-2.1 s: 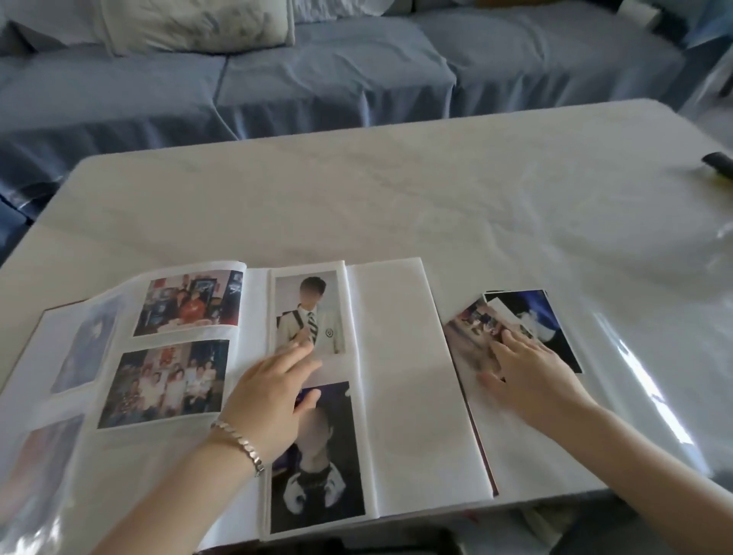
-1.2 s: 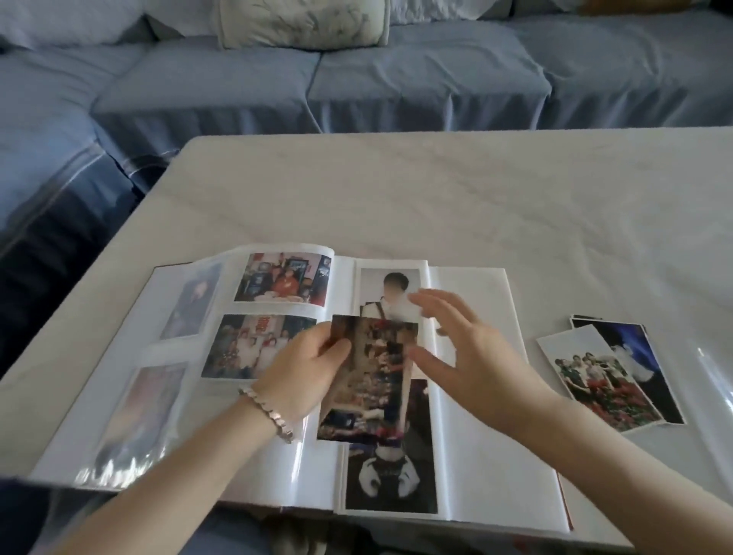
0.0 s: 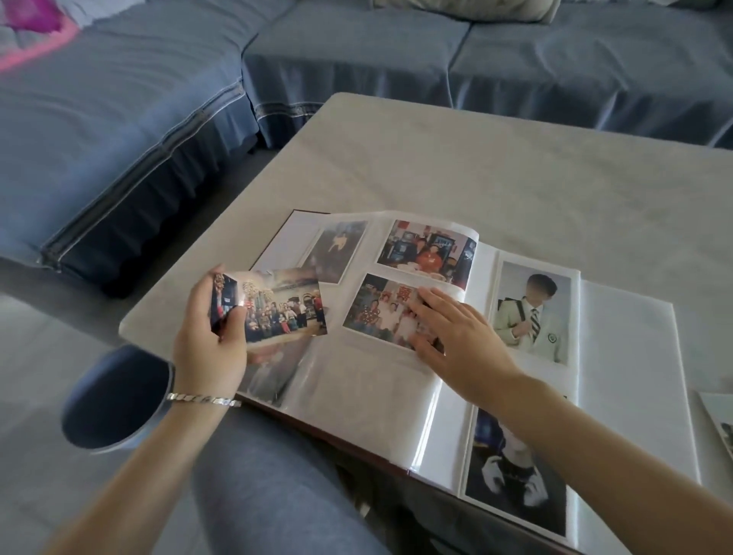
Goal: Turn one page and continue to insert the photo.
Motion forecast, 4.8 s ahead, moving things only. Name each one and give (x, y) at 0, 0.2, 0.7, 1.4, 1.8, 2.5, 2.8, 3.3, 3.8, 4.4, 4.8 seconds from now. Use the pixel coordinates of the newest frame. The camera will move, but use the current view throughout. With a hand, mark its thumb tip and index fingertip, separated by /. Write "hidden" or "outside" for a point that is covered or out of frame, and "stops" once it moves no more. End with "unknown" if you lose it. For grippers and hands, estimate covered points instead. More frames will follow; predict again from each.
sepia indoor group photo: (269, 307) (266, 312) (284, 360) (327, 382) (352, 394) (370, 398) (371, 398) (372, 398) (371, 398) (377, 402) (372, 404)
left hand: (238, 302)/(221, 265) (238, 309)/(220, 271) (260, 356)/(263, 340) (295, 340)/(292, 335) (305, 355)/(303, 357) (335, 368)/(322, 350) (338, 368)/(319, 359) (330, 370)/(321, 371) (322, 367)/(318, 369) (329, 366)/(323, 356) (323, 372)/(315, 346)
right hand: (406, 330)/(407, 285) (406, 329)/(405, 285) (407, 331)/(407, 286) (420, 320)/(406, 289) (421, 320)/(405, 290) stops

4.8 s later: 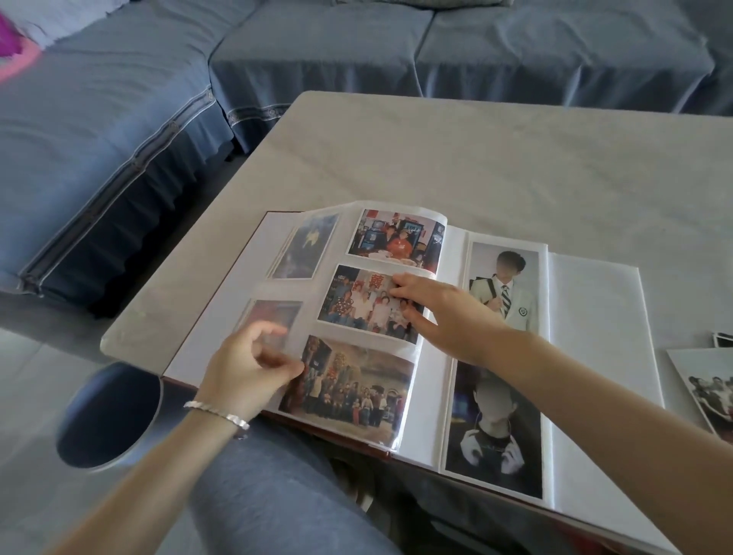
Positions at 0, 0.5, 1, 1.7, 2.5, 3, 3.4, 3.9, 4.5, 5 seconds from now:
sepia indoor group photo: (347, 389) (389, 375) stops
photo of group with red flowers: (708, 391) (708, 391) (718, 393) outside (604, 342) (537, 267) (550, 271) (547, 297) (602, 313) (604, 314)
left hand: (302, 365)/(292, 340) (405, 317)/(386, 268) (496, 335)/(467, 295) (593, 375)/(591, 324) (598, 319)/(562, 364) (529, 256)/(520, 278) (540, 256)/(535, 272) (539, 280)/(525, 262) (553, 311)/(572, 312) (564, 314)/(561, 297)
right hand: (399, 306)/(384, 282) (500, 337)/(480, 314) (687, 379)/(710, 350) outside (658, 325)/(633, 361) (624, 371)/(625, 341) (615, 379)/(622, 344) (619, 386)/(625, 355) (643, 413)/(636, 384) (647, 412)/(635, 384)

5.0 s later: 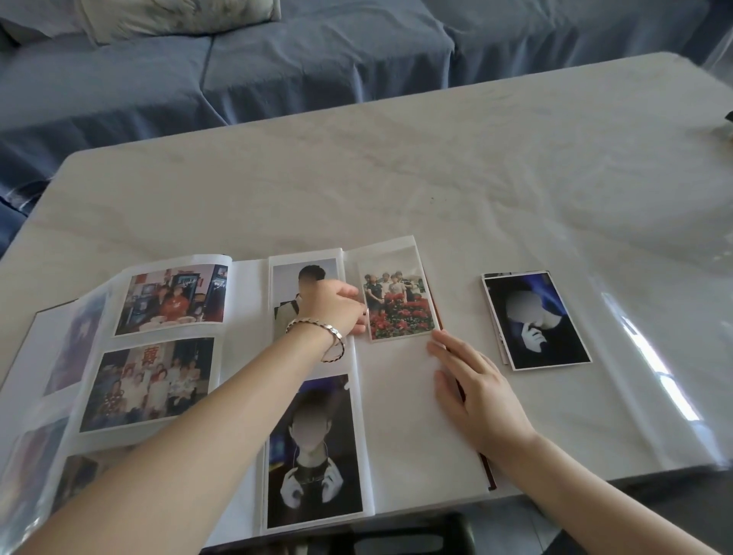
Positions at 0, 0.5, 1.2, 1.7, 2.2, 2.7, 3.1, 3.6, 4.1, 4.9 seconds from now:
dark blue portrait photo: (536, 320) (536, 320) (530, 312) (518, 330) (482, 282) (330, 371) (297, 369) (344, 428) (351, 446) (414, 429)
left hand: (360, 310)/(358, 293) (371, 294)/(355, 268) (374, 347)/(365, 304) (334, 380)/(362, 360) (358, 372)/(364, 365) (295, 347)/(285, 382) (267, 337)/(259, 349) (314, 387)/(309, 402) (326, 407)/(316, 378) (370, 411)/(369, 395)
right hand: (439, 373)/(429, 350) (441, 374)/(429, 352) (486, 335)/(521, 309) (493, 354)/(499, 316) (533, 356)/(489, 288) (396, 379)/(382, 340) (434, 381)/(424, 342) (439, 387)/(431, 347) (439, 388)/(431, 349) (438, 386)/(431, 355)

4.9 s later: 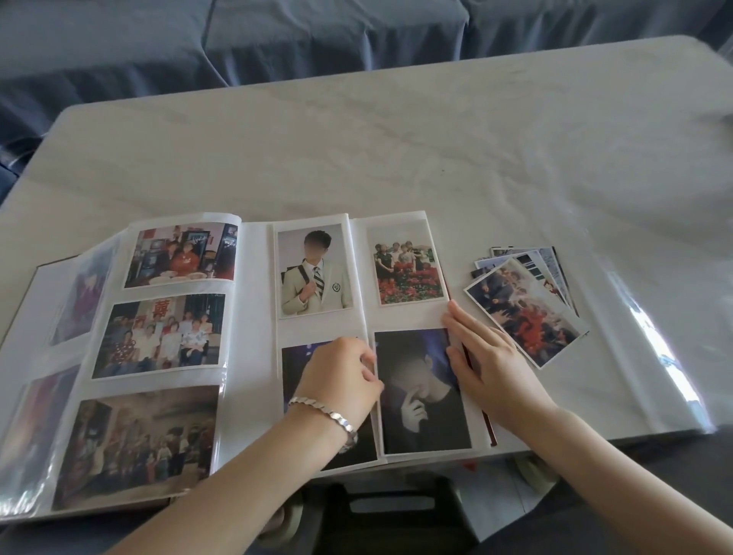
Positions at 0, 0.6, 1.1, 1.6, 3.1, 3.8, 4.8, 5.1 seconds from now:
photo of crowd with red clothing: (526, 311) (526, 311) (526, 311) (526, 311) (419, 311) (393, 228) (325, 252) (304, 254)
left hand: (378, 371)/(377, 356) (399, 370)/(384, 354) (404, 393)/(381, 342) (315, 334)/(272, 294) (382, 294)/(383, 296) (289, 305)/(267, 266) (293, 307)/(269, 271) (293, 306)/(266, 265)
right hand: (445, 350)/(439, 322) (453, 344)/(440, 317) (452, 344)/(439, 317) (469, 338)/(454, 319) (458, 311)/(459, 294) (426, 223)/(423, 222) (370, 250)/(369, 238) (349, 254)/(349, 244)

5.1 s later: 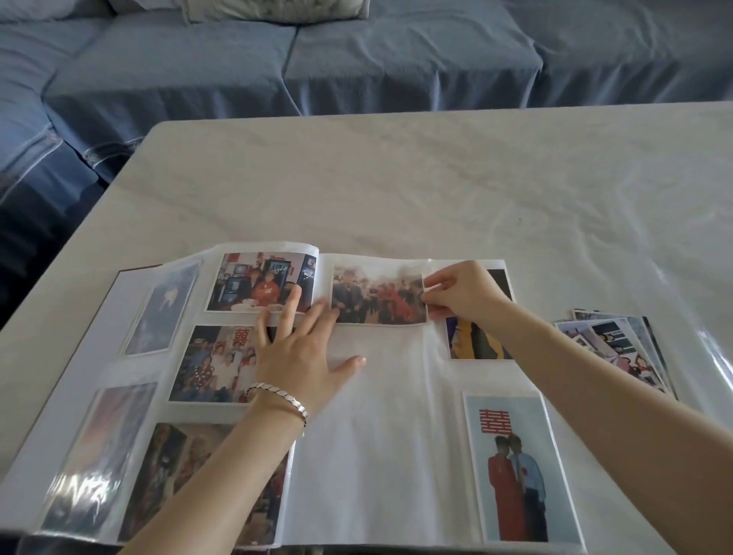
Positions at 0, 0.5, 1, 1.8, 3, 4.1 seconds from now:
photo of children in pink: (607, 355) (607, 355) (607, 355) (600, 371) (521, 370) (464, 383)
right hand: (421, 298)/(421, 288) (411, 292)/(418, 298) (421, 296)/(425, 288) (611, 387)/(599, 387) (506, 347)/(515, 323) (445, 372)/(434, 338)

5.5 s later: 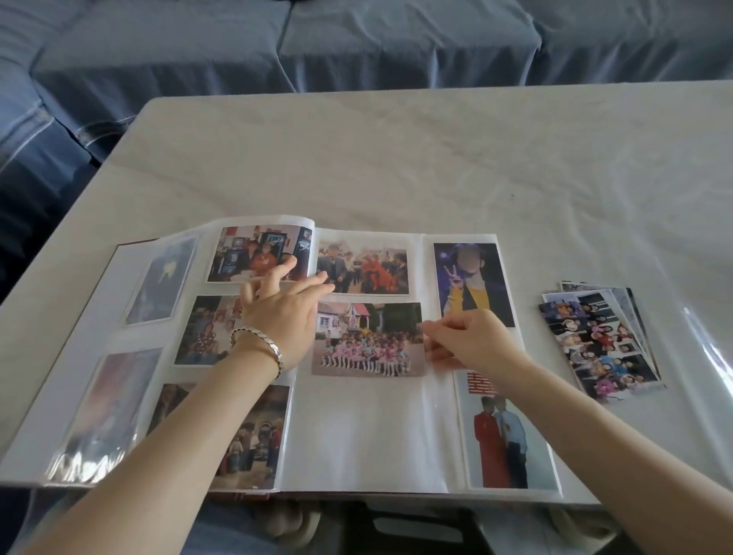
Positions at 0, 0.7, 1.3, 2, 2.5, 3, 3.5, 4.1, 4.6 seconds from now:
colourful class group photo: (598, 346) (598, 346) (568, 342) (587, 350) (456, 371) (516, 389) (498, 413) (475, 443) (468, 441)
pale blue portrait photo: hidden hidden (572, 310) (581, 331) (602, 356) stops
left hand: (311, 294)/(335, 278) (323, 297)/(337, 278) (337, 324)/(340, 292) stops
right hand: (419, 326)/(418, 338) (429, 329)/(433, 334) (565, 354)/(567, 334) (571, 361)/(560, 320) (437, 386)/(439, 327) (485, 355)/(492, 337) (463, 367)/(475, 354) (420, 420)/(447, 397) (506, 419)/(506, 415)

